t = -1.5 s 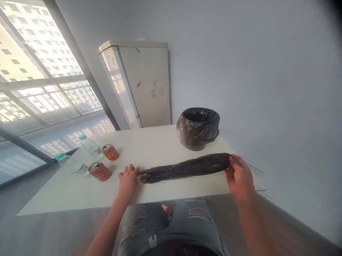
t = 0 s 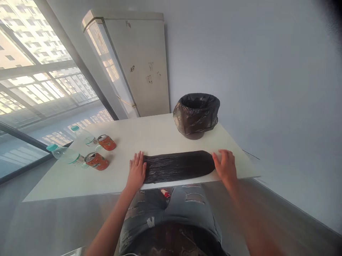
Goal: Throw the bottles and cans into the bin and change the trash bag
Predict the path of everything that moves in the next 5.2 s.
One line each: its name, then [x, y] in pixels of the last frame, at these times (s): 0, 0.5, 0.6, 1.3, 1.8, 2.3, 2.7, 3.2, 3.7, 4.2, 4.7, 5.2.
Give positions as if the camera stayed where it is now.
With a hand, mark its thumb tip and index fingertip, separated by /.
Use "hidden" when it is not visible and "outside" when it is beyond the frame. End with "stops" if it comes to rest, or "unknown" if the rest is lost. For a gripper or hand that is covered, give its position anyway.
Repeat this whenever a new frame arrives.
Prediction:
loose black trash bag: [179, 166] [184, 164] [183, 164] [160, 166] [162, 170] [161, 168] [162, 164] [160, 161] [160, 166] [153, 164] [157, 172] [154, 167]
left hand: [145, 164]/[144, 153] [153, 168]/[152, 159] [152, 167]/[152, 159] [137, 169]/[138, 160] [151, 192]/[153, 179] [145, 167]/[150, 164] [155, 165]/[158, 155] [163, 169]/[164, 157] [158, 170]/[158, 157] [146, 165]/[146, 156] [155, 192]/[160, 174] [149, 167]/[147, 163]
right hand: [212, 155]/[214, 151] [220, 150]/[216, 150] [213, 151]/[210, 151] [148, 176]/[149, 160] [173, 187]/[168, 173] [174, 167]/[171, 162] [170, 160]/[167, 153] [165, 164]/[162, 155] [168, 163]/[168, 159] [163, 169]/[165, 164] [180, 179]/[162, 173] [159, 165]/[159, 165]

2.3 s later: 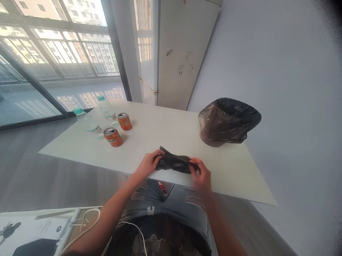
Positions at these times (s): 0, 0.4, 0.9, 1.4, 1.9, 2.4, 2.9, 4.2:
loose black trash bag: [175, 163] [178, 159] [174, 155] [174, 160] [167, 156] [169, 165] [167, 159] [168, 159]
left hand: [160, 156]/[165, 155] [172, 158]/[176, 149] [176, 164]/[179, 153] [171, 164]/[174, 151] [161, 155]/[161, 146] [162, 184]/[172, 168] [163, 158]/[162, 153] [167, 162]/[167, 150]
right hand: [190, 166]/[188, 161] [188, 158]/[185, 151] [179, 160]/[177, 150] [184, 160]/[184, 156] [176, 164]/[179, 160] [192, 180]/[176, 168] [174, 159]/[173, 159] [169, 159]/[167, 150]

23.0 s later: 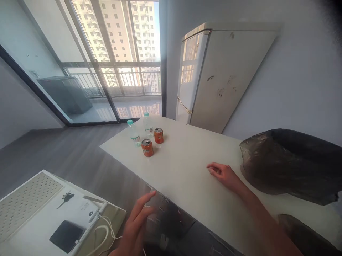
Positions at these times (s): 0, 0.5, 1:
left hand: [147, 218]/[157, 215] [178, 165]/[181, 165] [209, 157]/[203, 157]
right hand: [209, 170]/[208, 172] [205, 163]/[215, 169] [204, 159]/[214, 168]

